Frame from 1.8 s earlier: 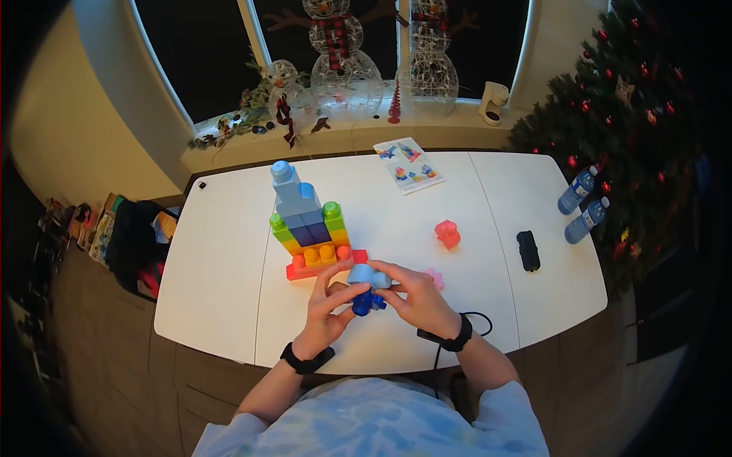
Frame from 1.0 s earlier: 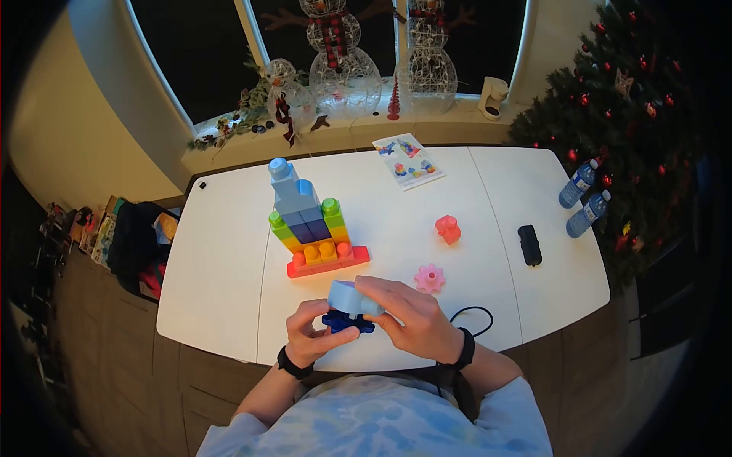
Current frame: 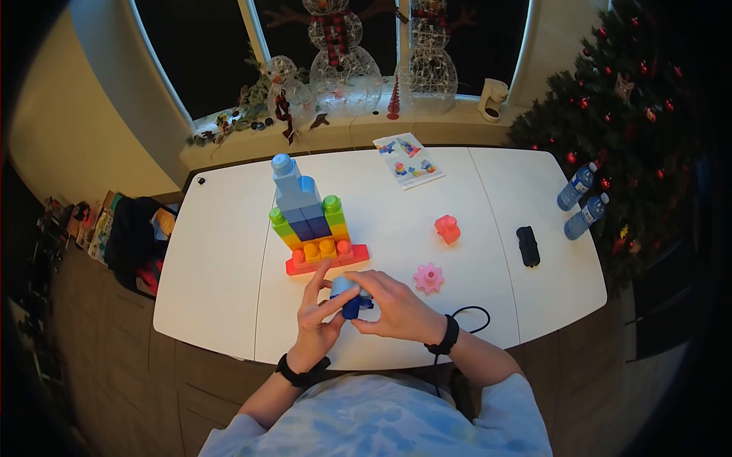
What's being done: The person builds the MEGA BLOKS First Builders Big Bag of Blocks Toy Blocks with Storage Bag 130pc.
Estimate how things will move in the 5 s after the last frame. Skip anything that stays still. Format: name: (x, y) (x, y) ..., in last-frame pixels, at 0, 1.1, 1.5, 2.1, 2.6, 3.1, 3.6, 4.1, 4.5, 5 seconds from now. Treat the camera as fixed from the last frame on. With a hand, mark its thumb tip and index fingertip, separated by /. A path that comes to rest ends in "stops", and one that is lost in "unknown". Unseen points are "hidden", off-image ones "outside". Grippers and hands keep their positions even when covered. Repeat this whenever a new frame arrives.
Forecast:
light blue block: (343, 288) (319, 277) (319, 277) (319, 277) (319, 277) (319, 277) (319, 277) (319, 277) (319, 277) (294, 257)
dark blue gear piece: (355, 304) (323, 291) (323, 291) (323, 291) (323, 291) (323, 291) (323, 291) (323, 291) (323, 291) (293, 271)
coral red block: (447, 228) (445, 226) (462, 232) (431, 253) (433, 260) (411, 276) (401, 288) (392, 291) (398, 251) (393, 252)
pink gear piece: (428, 278) (428, 278) (432, 282) (418, 277) (417, 284) (407, 295) (410, 303) (393, 304) (399, 264) (395, 265)
left hand: (346, 307)/(356, 284) (397, 305)/(400, 266) (425, 286)/(427, 271) (407, 296)/(406, 259) (423, 298)/(419, 269) (419, 308)/(417, 285) (409, 316)/(413, 299) (397, 321)/(397, 308) (328, 299)/(314, 264) (306, 281)/(285, 244)
right hand: (353, 319)/(348, 271) (446, 229)/(454, 219) (465, 227)/(469, 219) (429, 255)/(432, 242) (432, 266)/(435, 251) (418, 285)/(417, 263) (406, 319)/(396, 277) (391, 312)/(391, 277) (396, 272)/(404, 238) (391, 275)/(395, 237)

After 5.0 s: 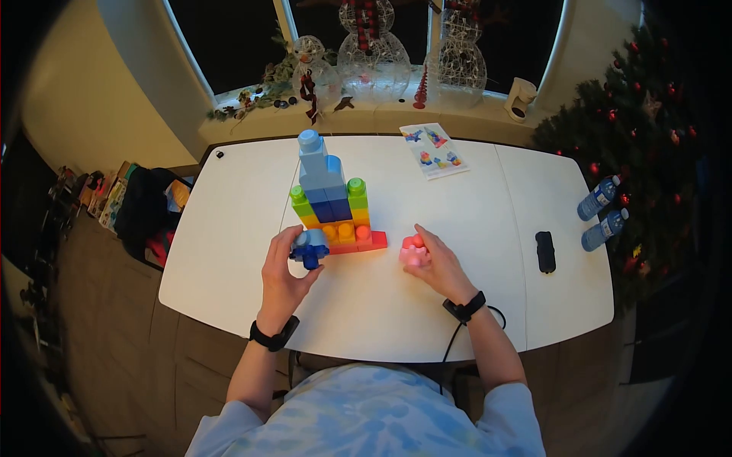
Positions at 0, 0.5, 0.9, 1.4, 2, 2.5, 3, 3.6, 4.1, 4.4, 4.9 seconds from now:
light blue block: (311, 239) (324, 226) (328, 226) (325, 227) (319, 229) (317, 227) (317, 226) (316, 227) (321, 224) (326, 196) (326, 181)
dark blue gear piece: (309, 254) (318, 241) (323, 242) (321, 242) (316, 243) (314, 243) (313, 242) (312, 242) (321, 239) (327, 211) (328, 194)
coral red block: (414, 243) (414, 241) (415, 237) (406, 248) (366, 231) (326, 226) (327, 223) (326, 223) (351, 222) (356, 194) (356, 177)
pink gear piece: (414, 257) (412, 255) (413, 253) (407, 259) (375, 248) (337, 240) (338, 240) (334, 240) (356, 238) (359, 209) (358, 190)
multicolored block tower: (331, 203) (331, 203) (331, 203) (331, 203) (331, 203) (331, 203) (331, 203) (331, 203) (339, 197) (342, 173) (339, 158)
left hand: (321, 265)/(304, 225) (321, 252)/(312, 212) (326, 255)/(320, 214) (330, 260)/(315, 216) (324, 257)/(311, 218) (323, 257)/(313, 219) (322, 256)/(313, 218) (326, 256)/(313, 219) (314, 251)/(309, 232) (316, 224)/(314, 213) (321, 216)/(311, 198)
right hand: (409, 267)/(416, 228) (407, 266)/(416, 226) (407, 262)/(419, 228) (403, 261)/(410, 238) (380, 237)/(388, 220) (346, 233)/(349, 214) (350, 226)/(351, 217) (345, 222)/(349, 219) (377, 248)/(383, 228) (377, 219)/(382, 209) (380, 203)/(378, 185)

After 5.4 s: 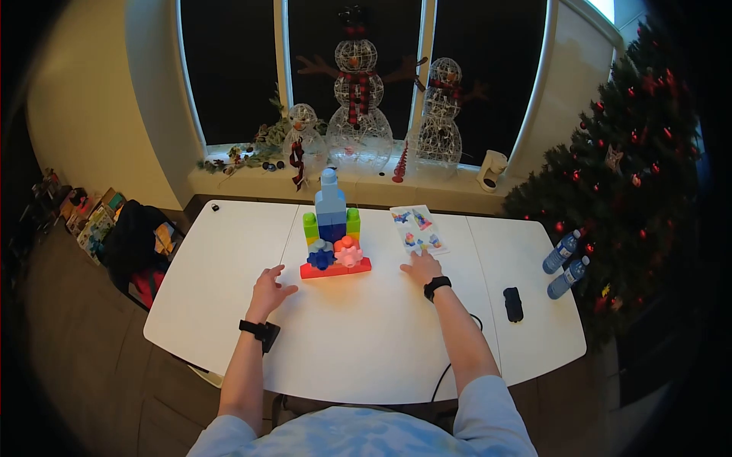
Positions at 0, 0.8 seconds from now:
instruction leaflet: (419, 230) (429, 250)
left hand: (296, 287)/(282, 264) (266, 300)/(265, 296)
right hand: (398, 267)/(412, 253) (472, 272)/(494, 256)

